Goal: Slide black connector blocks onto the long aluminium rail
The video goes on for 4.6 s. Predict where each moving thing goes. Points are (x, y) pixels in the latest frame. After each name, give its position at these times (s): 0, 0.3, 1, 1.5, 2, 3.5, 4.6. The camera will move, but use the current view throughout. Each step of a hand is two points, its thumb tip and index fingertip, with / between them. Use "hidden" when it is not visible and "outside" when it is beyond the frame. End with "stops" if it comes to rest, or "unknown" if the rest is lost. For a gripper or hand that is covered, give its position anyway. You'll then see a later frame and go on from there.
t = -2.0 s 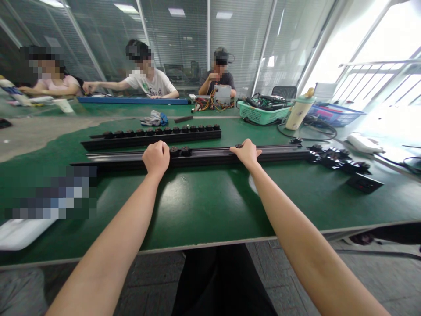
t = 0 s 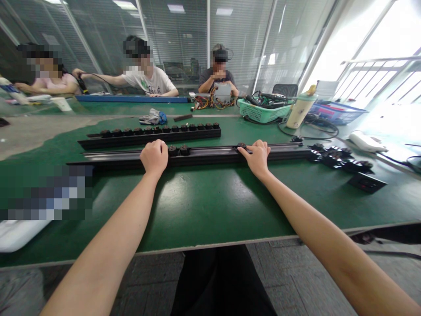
black connector block: (242, 146) (243, 146) (244, 146) (246, 146) (246, 146) (249, 146) (251, 146)
right hand: (241, 147)/(243, 151) (242, 147)/(244, 151) (243, 146)/(246, 150) (244, 146)/(247, 150) (245, 147)/(247, 150) (247, 147)/(250, 149) (248, 147)/(251, 147)

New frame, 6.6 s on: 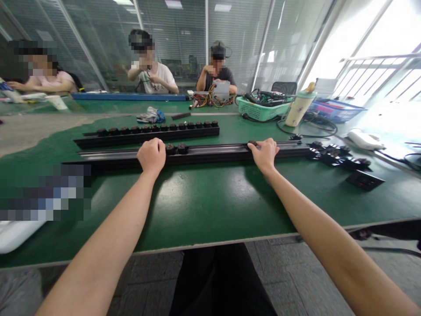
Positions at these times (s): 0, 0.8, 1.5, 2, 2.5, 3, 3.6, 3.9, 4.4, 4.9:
black connector block: (253, 144) (256, 143) (258, 144) (259, 144) (261, 143) (262, 143) (263, 143) (264, 143) stops
right hand: (251, 144)/(252, 148) (254, 144)/(256, 147) (255, 144)/(257, 146) (257, 144)/(258, 146) (258, 144)/(260, 146) (259, 143)/(261, 146) (261, 143)/(262, 145) (261, 143)/(263, 145) (263, 143)/(266, 144) (264, 143)/(267, 144)

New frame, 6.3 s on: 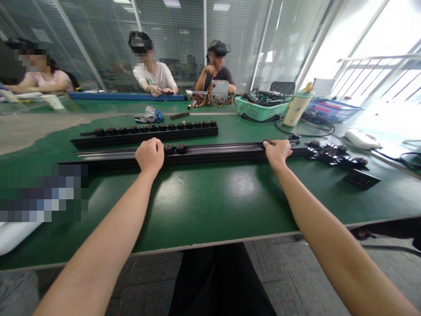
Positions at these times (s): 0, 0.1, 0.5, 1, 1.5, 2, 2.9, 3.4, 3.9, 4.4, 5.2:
black connector block: (269, 143) (269, 143) (271, 143) (273, 142) (274, 143) (275, 142) (278, 143) (279, 142) (281, 143) stops
right hand: (265, 143)/(268, 144) (266, 143)/(268, 144) (267, 143)/(270, 144) (269, 143)/(272, 143) (271, 143)/(273, 143) (271, 143)/(274, 143) (274, 143)/(276, 144) (275, 143)/(278, 144) (277, 144)/(279, 144) (278, 143)/(279, 145) (281, 142)/(283, 145)

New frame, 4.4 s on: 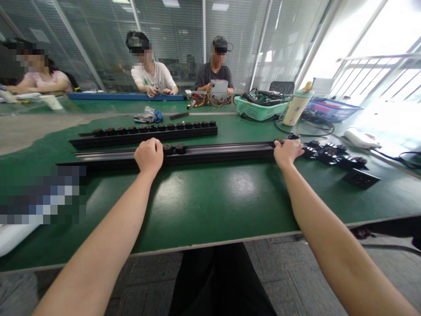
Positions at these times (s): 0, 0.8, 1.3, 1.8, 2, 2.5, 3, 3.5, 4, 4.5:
black connector block: (282, 142) (284, 142) (285, 142) (285, 142) (286, 142) (287, 142) (289, 142) (290, 142) stops
right hand: (277, 143)/(279, 145) (280, 142)/(282, 145) (281, 143)/(284, 144) (280, 143)/(283, 143) (280, 143)/(283, 143) (283, 143)/(284, 144) (285, 143)/(287, 143) (286, 143)/(289, 143) stops

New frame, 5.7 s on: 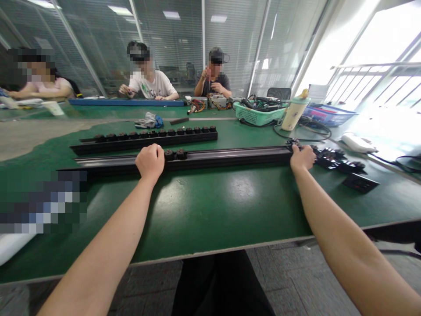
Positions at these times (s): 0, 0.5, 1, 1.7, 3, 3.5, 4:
black connector block: (299, 150) (302, 148) (305, 147) (308, 148) hidden (324, 152) (330, 152)

